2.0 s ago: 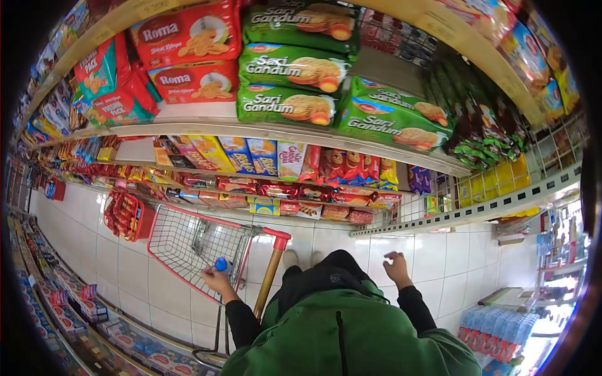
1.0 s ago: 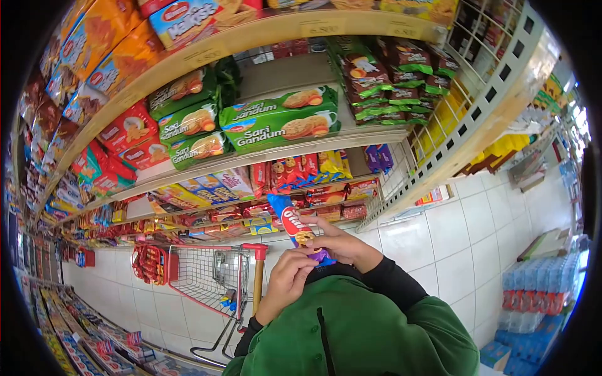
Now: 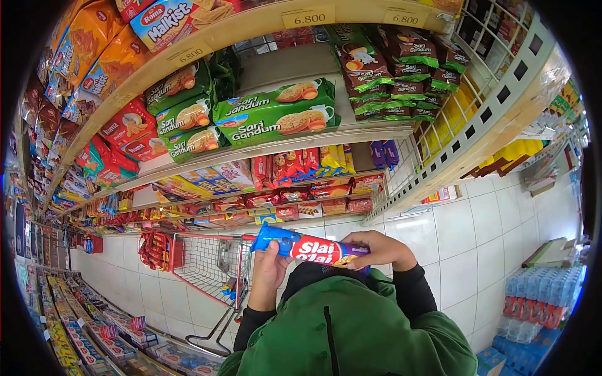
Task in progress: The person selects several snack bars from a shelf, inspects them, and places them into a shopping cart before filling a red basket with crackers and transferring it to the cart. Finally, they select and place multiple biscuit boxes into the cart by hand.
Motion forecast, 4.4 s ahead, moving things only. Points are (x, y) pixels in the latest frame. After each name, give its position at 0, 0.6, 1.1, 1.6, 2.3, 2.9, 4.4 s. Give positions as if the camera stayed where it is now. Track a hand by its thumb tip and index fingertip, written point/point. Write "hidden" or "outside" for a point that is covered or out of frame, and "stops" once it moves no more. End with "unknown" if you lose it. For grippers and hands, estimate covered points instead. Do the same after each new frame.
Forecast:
blue and purple Slai O'lai pack: (312, 250) (371, 161) (368, 151) (363, 156) stops
blue and yellow Slai O'lai pack: (228, 290) (228, 290) (228, 290) (228, 290) (228, 290) (222, 280) (203, 244)
left hand: (274, 243)/(278, 226) (250, 252)/(251, 242) (228, 271)/(229, 263) (198, 265)/(198, 258) (214, 287)/(215, 286) (224, 284)/(221, 278) (186, 255)/(186, 256)
right hand: (353, 266)/(342, 246) (377, 176)/(384, 168) (364, 156)/(373, 149) (370, 161)/(377, 154) (384, 250)/(385, 244) (376, 259)/(378, 253) (280, 238)/(282, 238)

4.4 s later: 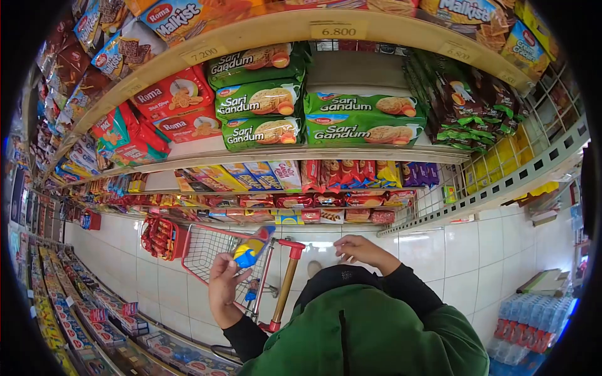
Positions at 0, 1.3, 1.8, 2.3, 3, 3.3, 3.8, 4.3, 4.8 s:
blue and yellow Slai O'lai pack: (252, 248) (372, 233) (389, 181) (380, 170) (390, 173) stops
blue and purple Slai O'lai pack: (251, 291) (251, 291) (251, 291) (251, 291) (251, 291) (251, 291) (251, 284) (251, 282) (243, 274)
left hand: (233, 260)/(231, 261) (364, 277)/(360, 262) (331, 279)/(327, 267) (276, 272)/(269, 263) (209, 286)/(211, 287) (238, 295)/(240, 295) (254, 292)/(252, 292) (254, 290)/(252, 289) (234, 280)/(230, 278)
right hand: (339, 247)/(336, 246) (388, 242)/(379, 227) (385, 168)/(393, 159) (369, 142)/(375, 130) (404, 192)/(411, 187) (405, 249)/(409, 247) (409, 262)/(415, 260) (410, 273)/(417, 271) (406, 267)/(411, 263)

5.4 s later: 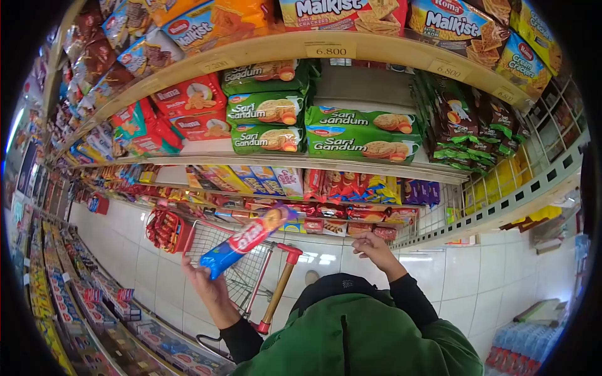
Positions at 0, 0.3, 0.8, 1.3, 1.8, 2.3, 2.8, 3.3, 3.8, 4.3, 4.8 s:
blue and purple Slai O'lai pack: (247, 240) (315, 260) (339, 259) (361, 263) (424, 233) (433, 191) (431, 188) (431, 190) (431, 190) hidden hidden
wire shopping cart with red trim: (235, 268) (235, 268) (235, 268) (235, 268) (235, 268) (235, 268) (235, 268) (235, 268) (233, 273) (208, 283) (181, 288)
left hand: (205, 269)/(187, 256) (248, 271)/(232, 244) (292, 259)/(286, 238) (325, 260)/(320, 246) (318, 257)/(314, 241) (297, 270)/(293, 256) (217, 306)/(208, 297) (200, 331)/(193, 325) (211, 350)/(206, 348) (182, 353)/(176, 348) (145, 346)/(140, 344)
right hand: (357, 245)/(355, 236) (386, 232)/(353, 232) (387, 261)/(378, 243) (403, 273)/(396, 251) (453, 253)/(444, 250) (430, 189)/(432, 187) (424, 191)/(430, 189) (399, 228)/(408, 222) (298, 266)/(300, 259) (253, 271)/(253, 263) (205, 283)/(204, 276)

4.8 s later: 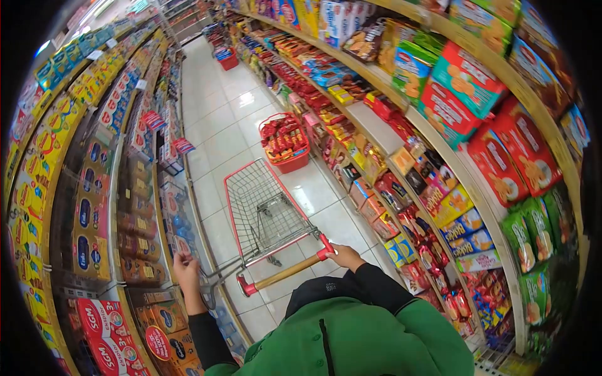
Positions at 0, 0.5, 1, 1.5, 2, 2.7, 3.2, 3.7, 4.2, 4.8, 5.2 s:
wire shopping cart with red trim: (266, 211) (240, 193) (230, 200) (234, 223) stops
red basket of cracker packs: (284, 142) (284, 142) (284, 142) (284, 142) (284, 142) (292, 151) (285, 147) (274, 122) (248, 93) (202, 150) (198, 170)
left hand: (194, 261)/(189, 254) (163, 218)/(160, 221) (145, 205)/(143, 209) (213, 129)/(210, 122) (276, 150)/(277, 156) (275, 140)/(276, 142) (267, 129)/(265, 134) (247, 96)/(247, 102) (226, 65)/(220, 73) (198, 97)/(173, 116) (184, 129)/(167, 147)
right hand: (327, 255)/(328, 245) (295, 223)/(295, 220) (303, 156)/(304, 158) (298, 132)/(298, 134) (270, 104)/(272, 105) (273, 117)/(277, 117) (270, 115)/(274, 115) (256, 87)/(260, 87) (231, 54)/(234, 53) (165, 110)/(170, 107) (155, 146)/(159, 141)

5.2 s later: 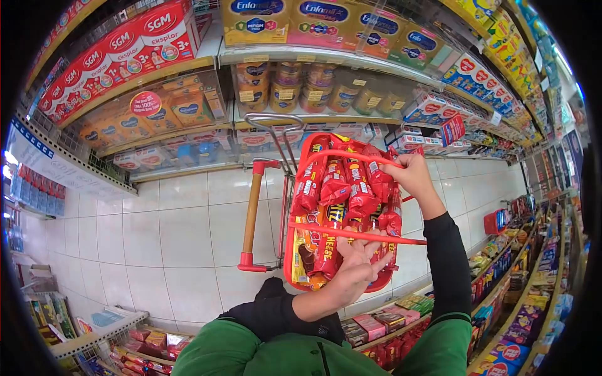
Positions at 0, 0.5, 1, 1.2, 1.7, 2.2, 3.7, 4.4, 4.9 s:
wire shopping cart with red trim: (279, 216) (279, 216) (270, 210) (265, 210) (289, 224) (327, 229) (341, 262) (328, 316) (294, 343)
red basket of cracker packs: (344, 212) (351, 218) (369, 230) (346, 221) (364, 211) (405, 236) (410, 283) (403, 322) (364, 356)
left hand: (371, 275)/(355, 220) (247, 241)/(246, 230) (254, 249)/(247, 231) (255, 251)/(246, 221) (289, 271)/(286, 268) (320, 295)/(339, 284) (345, 226)/(377, 211) (334, 253)/(366, 236) (323, 267)/(341, 245)
right hand: (386, 168)/(394, 174) (392, 189)/(399, 185) (417, 195)/(424, 183) (436, 261)/(445, 253) (371, 330)/(374, 328) (339, 335)/(347, 333) (311, 323)/(315, 320) (177, 326)/(177, 330) unknown

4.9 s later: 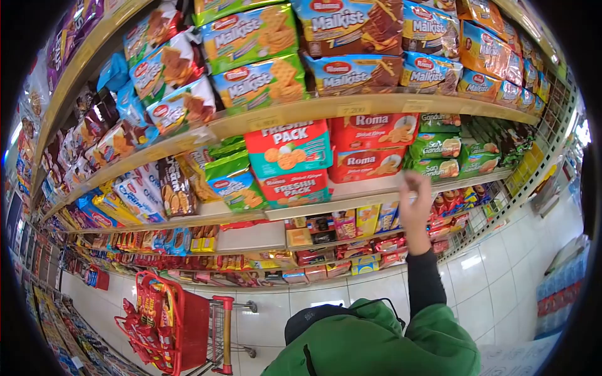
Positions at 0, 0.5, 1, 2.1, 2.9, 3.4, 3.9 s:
red Roma biscuit pack: (374, 131) (366, 138) (378, 143) (287, 289) (280, 289) (281, 287) (276, 284)
red Roma biscuit pack: hidden hidden hidden (377, 123) (366, 127) (369, 127) (391, 130)
left hand: (179, 375)/outside outside outside (287, 311)/(261, 294) (280, 312)/(256, 301) (279, 310)/(255, 299) (268, 308)/(248, 296)
right hand: (403, 185)/(409, 176) (403, 117)/(406, 104) (417, 116)/(424, 106) (402, 157)/(411, 135) (396, 112)/(402, 104) (401, 112)/(401, 100) (414, 107)/(418, 100)

